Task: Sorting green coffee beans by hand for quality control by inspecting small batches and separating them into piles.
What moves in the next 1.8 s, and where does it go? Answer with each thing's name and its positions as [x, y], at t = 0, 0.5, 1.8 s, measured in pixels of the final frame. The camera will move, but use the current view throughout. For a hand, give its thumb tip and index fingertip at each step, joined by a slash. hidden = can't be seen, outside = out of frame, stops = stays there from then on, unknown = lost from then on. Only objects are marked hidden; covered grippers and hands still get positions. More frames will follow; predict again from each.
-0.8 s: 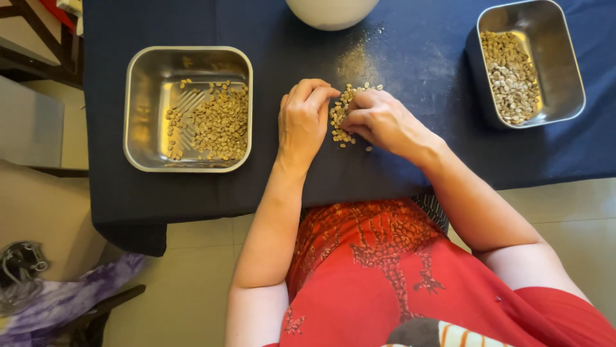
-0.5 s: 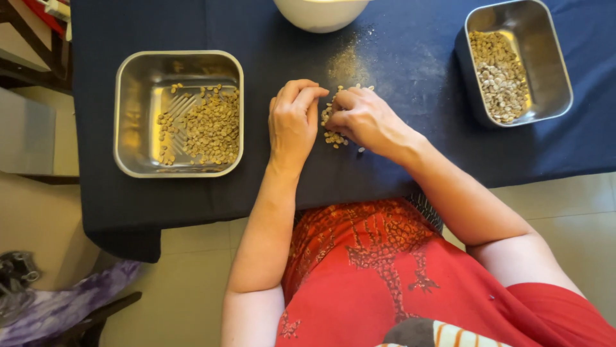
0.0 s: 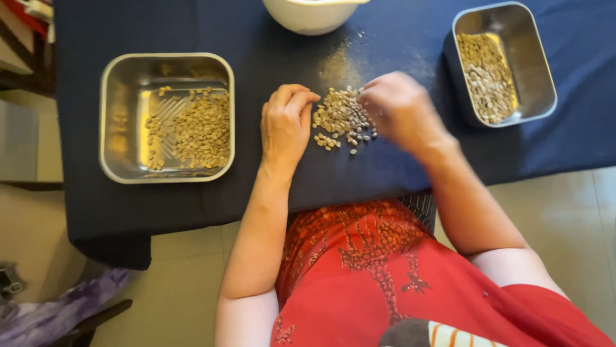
green coffee bean: [361, 97] [494, 59] hidden
left hand: [310, 102]/[318, 101] [316, 111]/[320, 106] [323, 111]/[326, 109]
right hand: [367, 102]/[366, 105] [487, 61]/[496, 53] [396, 73]/[398, 72]

